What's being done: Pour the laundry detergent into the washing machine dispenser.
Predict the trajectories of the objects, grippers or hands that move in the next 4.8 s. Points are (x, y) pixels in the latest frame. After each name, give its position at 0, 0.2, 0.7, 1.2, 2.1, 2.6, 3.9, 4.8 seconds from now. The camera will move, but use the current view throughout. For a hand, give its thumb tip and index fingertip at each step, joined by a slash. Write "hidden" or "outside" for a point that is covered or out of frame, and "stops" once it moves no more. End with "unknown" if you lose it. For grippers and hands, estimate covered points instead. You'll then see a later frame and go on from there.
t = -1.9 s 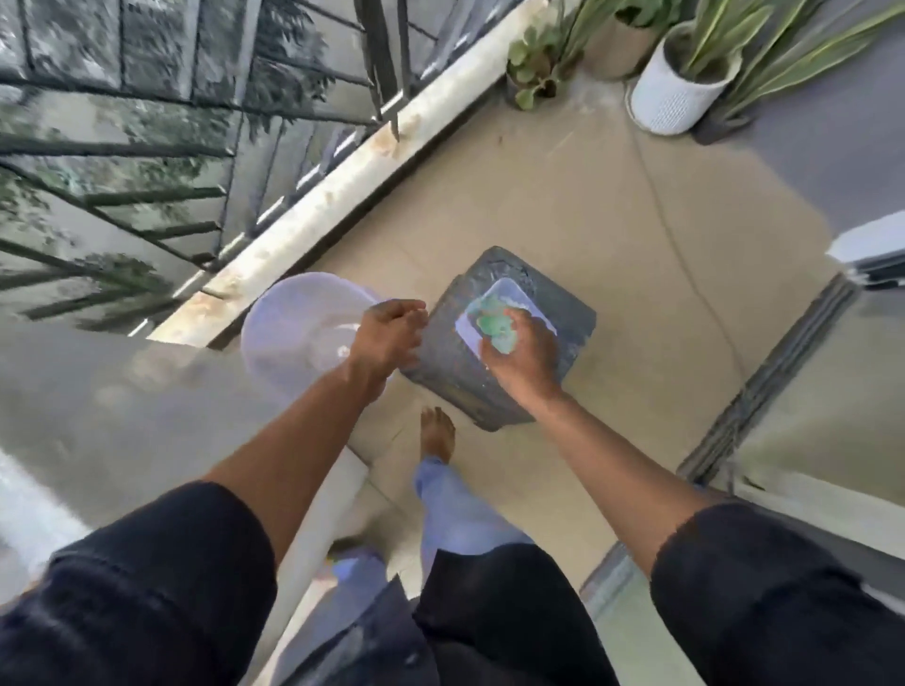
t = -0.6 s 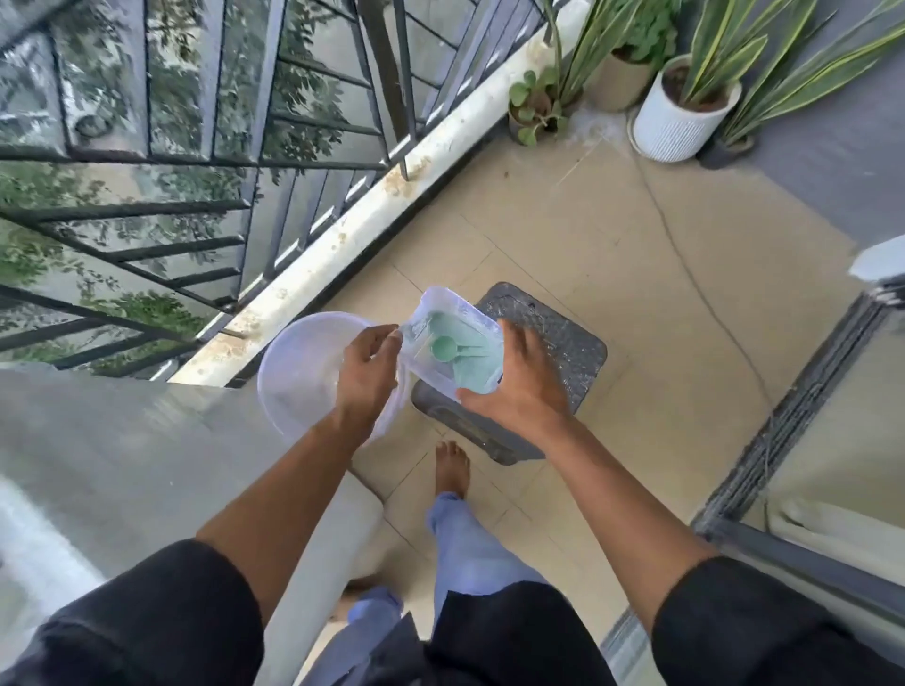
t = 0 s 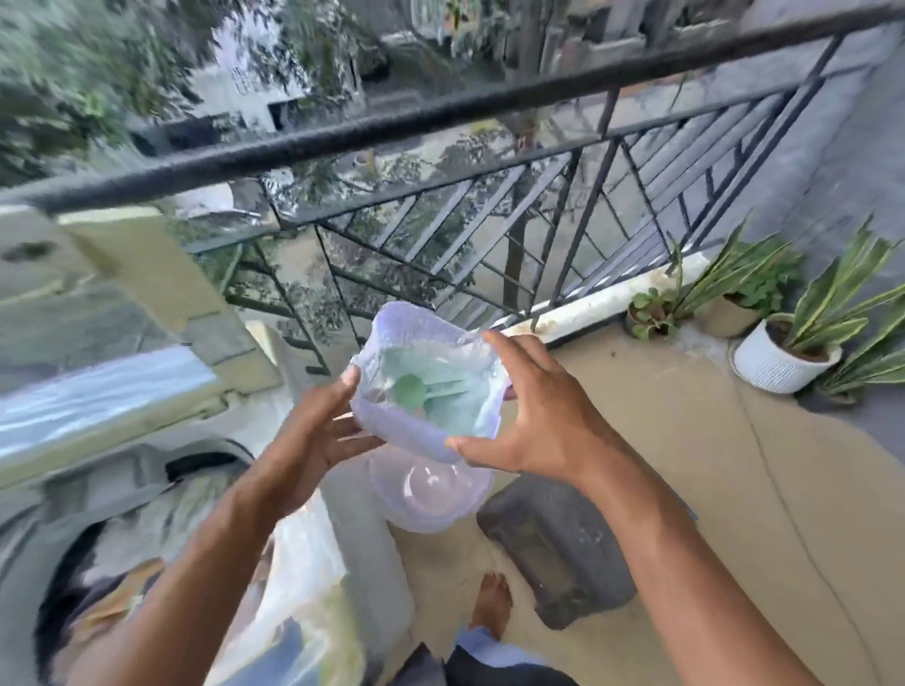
translucent plastic detergent tub: (428, 382) (318, 409) (65, 544) outside outside outside outside outside
small green plastic scoop: (421, 390) (302, 422) (92, 537) (1, 619) outside outside outside (2, 554)
left hand: (357, 375)/(384, 378) (232, 419)/(276, 410) outside/(23, 528) outside outside outside outside outside
right hand: (444, 449)/(475, 330) (337, 474)/(378, 334) (141, 520)/(125, 501) (44, 584)/(52, 584) outside (56, 604)/(30, 623) (6, 609)/outside (61, 533)/(62, 525)

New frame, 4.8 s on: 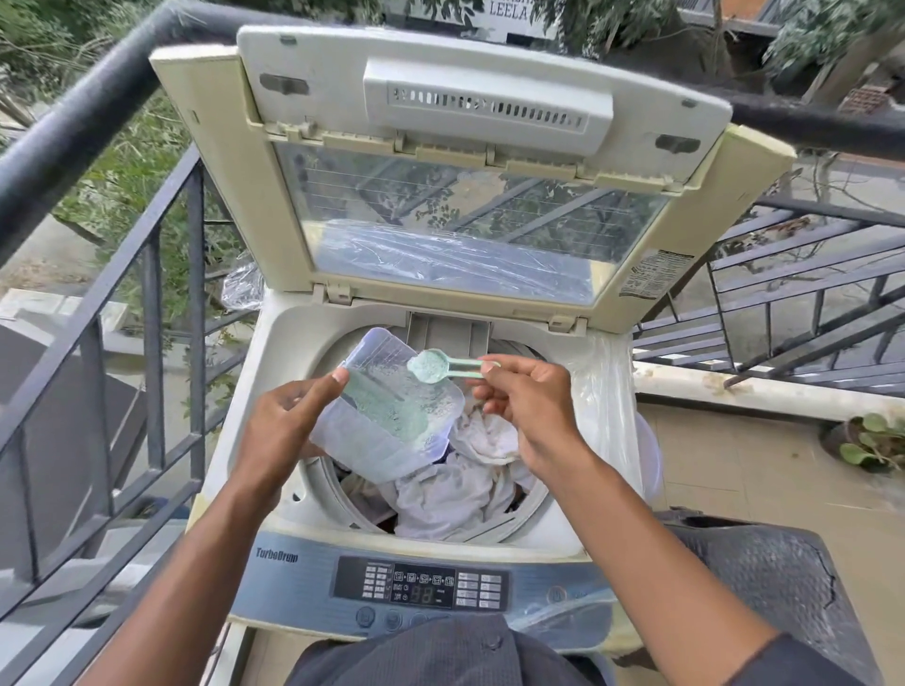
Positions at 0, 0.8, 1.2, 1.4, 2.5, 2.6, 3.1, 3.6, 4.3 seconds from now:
translucent plastic detergent tub: (385, 406) (384, 400) (386, 399) (387, 399) (398, 404) (398, 403) (395, 402) (393, 433) (396, 429)
small green plastic scoop: (443, 366) (429, 327) (434, 330) (437, 333) (474, 335) (475, 337) (475, 329) (397, 411) (422, 441)
left hand: (343, 374)/(350, 394) (345, 367)/(344, 388) (348, 368)/(343, 387) (348, 370)/(344, 388) (364, 370)/(359, 388) (364, 370)/(361, 388) (360, 369)/(351, 385) (377, 386)/(366, 399) (380, 385)/(362, 389)
right hand: (482, 374)/(479, 368) (453, 318)/(450, 313) (457, 323)/(451, 322) (460, 326)/(455, 338) (496, 345)/(487, 334) (500, 352)/(489, 338) (508, 340)/(496, 326) (419, 419)/(408, 408) (441, 426)/(430, 427)

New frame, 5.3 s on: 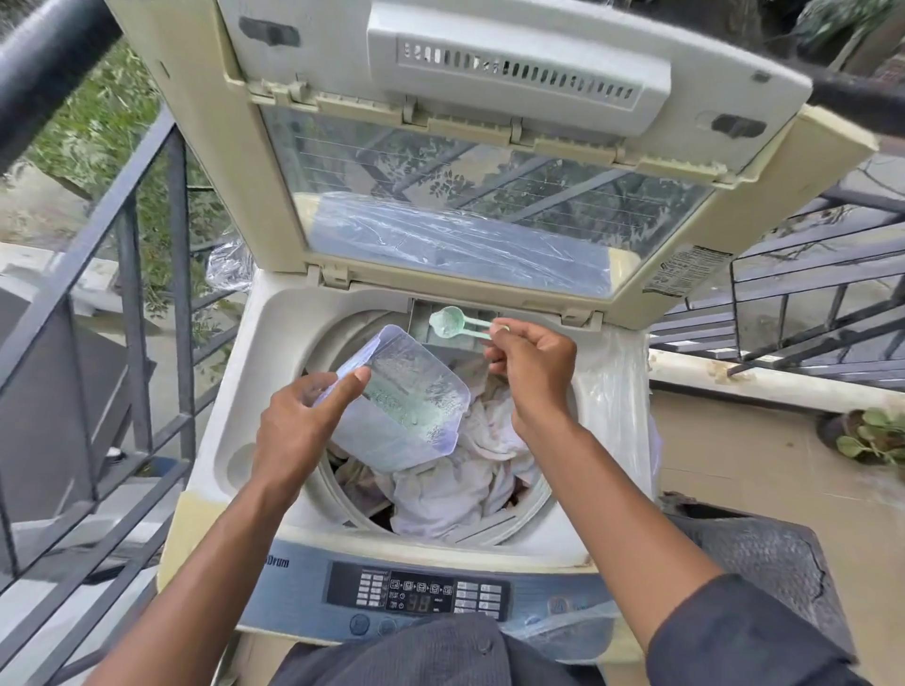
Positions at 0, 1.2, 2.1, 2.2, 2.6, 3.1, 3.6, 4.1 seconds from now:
translucent plastic detergent tub: (396, 399) (402, 402) (408, 412) (409, 414) (419, 418) (485, 400) (657, 440) (850, 516)
small green plastic scoop: (458, 324) (492, 332) (445, 424) (432, 442) (433, 466) (534, 466) (841, 564) outside
left hand: (360, 367)/(353, 382) (366, 372)/(358, 384) (366, 399)/(375, 407) (370, 403)/(377, 415) (373, 420)/(382, 399) (434, 413)/(439, 411) (647, 437)/(664, 425) outside
right hand: (494, 336)/(492, 329) (511, 339)/(504, 325) (476, 394)/(469, 381) (459, 405)/(451, 395) (457, 427)/(446, 427) (559, 440)/(589, 404) (759, 504)/(743, 466) outside

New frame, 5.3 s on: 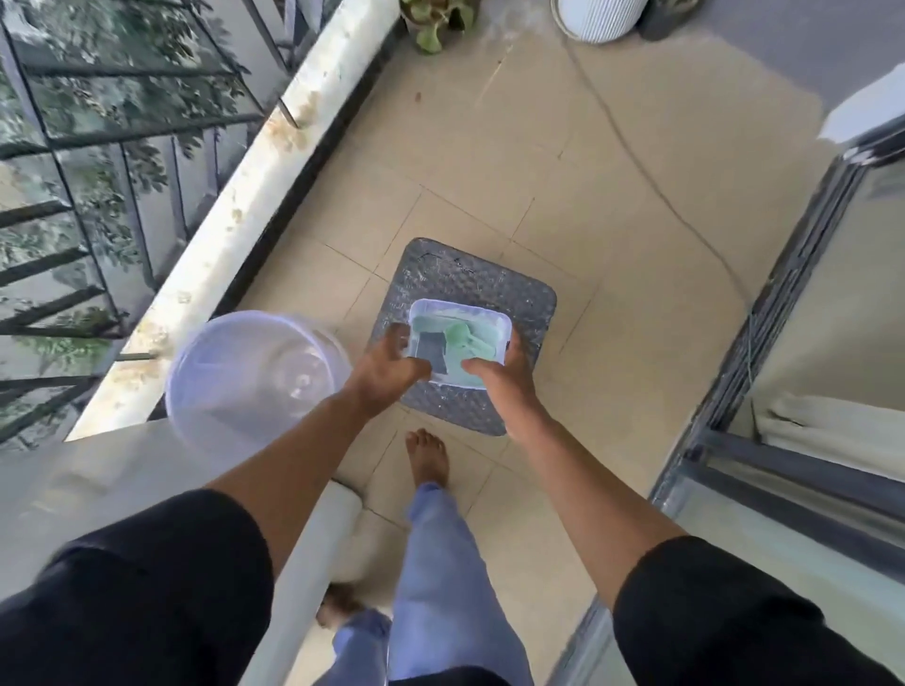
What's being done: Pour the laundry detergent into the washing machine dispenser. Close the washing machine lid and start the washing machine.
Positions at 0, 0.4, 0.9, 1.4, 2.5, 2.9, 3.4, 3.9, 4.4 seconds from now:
small green plastic scoop: (462, 338) (459, 344) (386, 479) outside hidden hidden hidden hidden hidden
left hand: (431, 375)/(417, 342) (409, 378)/(394, 344) (261, 482)/(270, 438) outside outside outside outside outside outside
right hand: (467, 366)/(490, 331) (481, 366)/(504, 339) (339, 419)/(361, 368) outside outside outside outside outside outside

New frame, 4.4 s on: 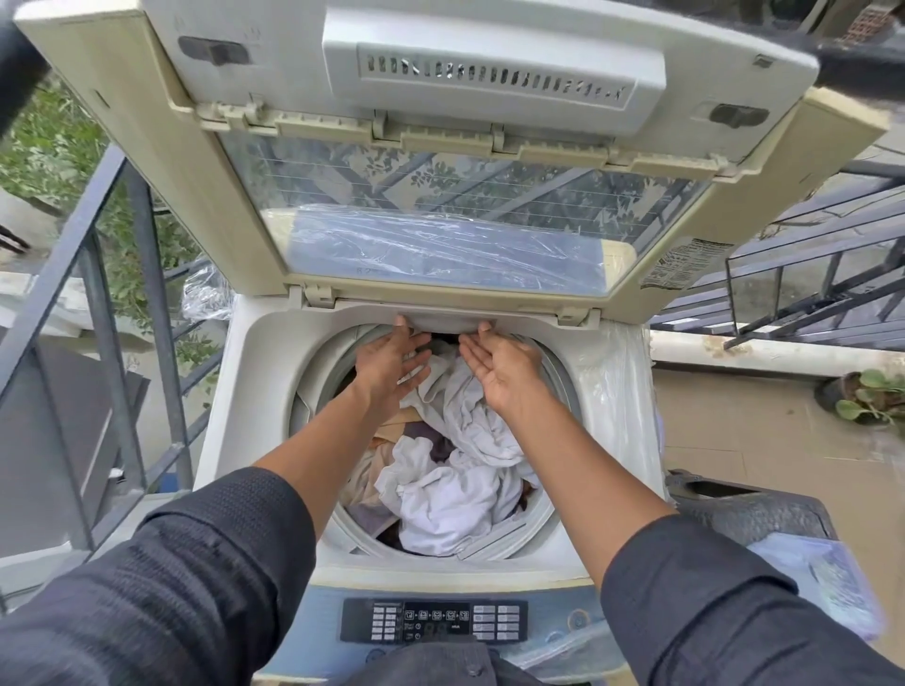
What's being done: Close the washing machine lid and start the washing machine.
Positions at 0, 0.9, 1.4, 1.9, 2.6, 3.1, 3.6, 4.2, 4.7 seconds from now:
grey detergent dispenser drawer: (444, 322) (449, 350) (455, 377) (455, 377) hidden hidden hidden hidden hidden
folding washing machine lid with window: (460, 156) (460, 156) (453, 177) (457, 204) (454, 361) (448, 452) (443, 461) (435, 472) (427, 512)
left hand: (409, 318)/(417, 330) (477, 302)/(476, 291) outside (500, 96)/(439, 87) (463, 513)/(437, 450) (429, 601)/(416, 568) (399, 596)/(423, 554) (402, 565)/(427, 546) (457, 603)/(485, 597)
right hand: (470, 332)/(474, 332) (490, 294)/(498, 280) (531, 64)/outside (544, 103)/(581, 96) (499, 498)/(527, 438) (469, 594)/(495, 577) (468, 583)/(473, 559) (483, 573)/(470, 547) (542, 656)/(567, 608)

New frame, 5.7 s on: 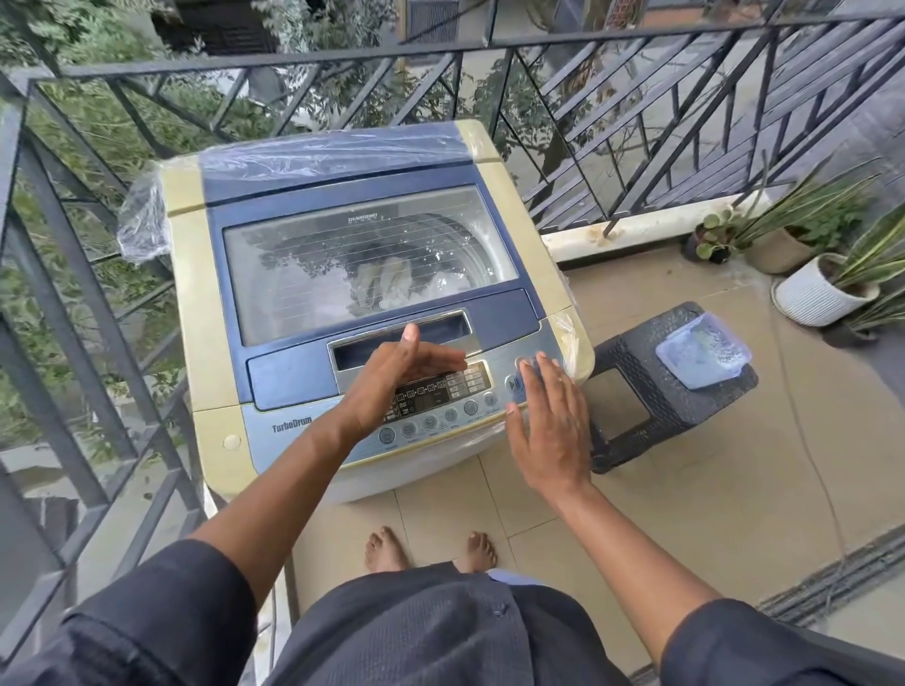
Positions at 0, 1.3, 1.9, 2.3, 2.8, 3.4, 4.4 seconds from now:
left hand: (414, 323)/(462, 361) (414, 333)/(453, 361) (392, 325)/(443, 355) (394, 326)/(443, 356) (392, 324)/(443, 355) (397, 320)/(448, 356) (420, 316)/(467, 351)
right hand: (515, 402)/(527, 363) (473, 430)/(476, 393) (429, 462)/(420, 424) (424, 467)/(416, 425) (425, 465)/(415, 424) (470, 447)/(463, 408) (506, 426)/(520, 383)

